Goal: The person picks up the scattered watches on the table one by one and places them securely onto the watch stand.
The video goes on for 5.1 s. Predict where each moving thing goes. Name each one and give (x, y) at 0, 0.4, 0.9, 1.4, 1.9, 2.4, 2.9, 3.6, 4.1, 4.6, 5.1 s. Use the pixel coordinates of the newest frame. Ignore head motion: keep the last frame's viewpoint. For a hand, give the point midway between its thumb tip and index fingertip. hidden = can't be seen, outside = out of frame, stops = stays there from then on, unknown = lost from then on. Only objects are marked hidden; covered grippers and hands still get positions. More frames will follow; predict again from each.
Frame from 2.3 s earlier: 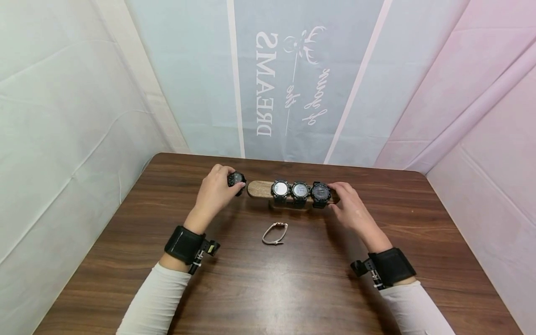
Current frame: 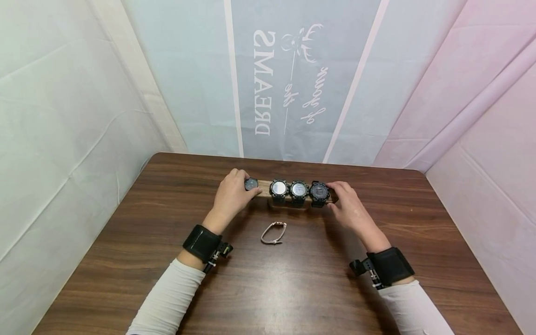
left hand: (258, 186) (260, 187) (262, 189) (265, 190) (266, 190) (263, 192) (259, 191) (259, 190) (251, 196) (257, 220) (269, 230)

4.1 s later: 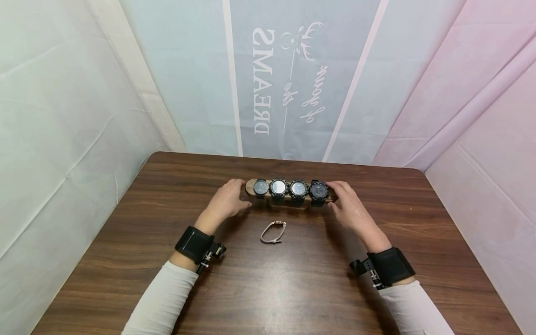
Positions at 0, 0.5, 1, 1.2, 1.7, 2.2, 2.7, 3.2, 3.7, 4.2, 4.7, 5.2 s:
watch with white strap: (273, 232) (273, 232) (273, 232) (273, 232) (274, 231) (269, 229) (271, 222) (275, 218) (282, 212) (287, 213) (286, 214) (289, 220)
left hand: (251, 195) (256, 219) (269, 229) (272, 231) (272, 230) (275, 223) (278, 219) (280, 215) (284, 210) (288, 213) (290, 217) (289, 225)

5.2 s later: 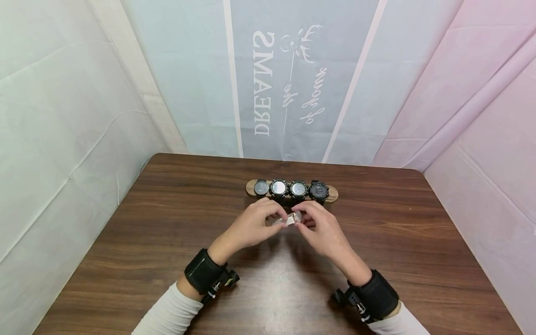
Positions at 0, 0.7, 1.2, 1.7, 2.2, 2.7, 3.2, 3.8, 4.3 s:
watch with white strap: (290, 220) (299, 220) (315, 218) (335, 216) (344, 212) (342, 200) (337, 199) stops
left hand: (290, 224) (270, 200) (262, 192) stops
right hand: (298, 218) (312, 218) (330, 214) (349, 212) (358, 208) (353, 197) (345, 196) (342, 195) (341, 193)

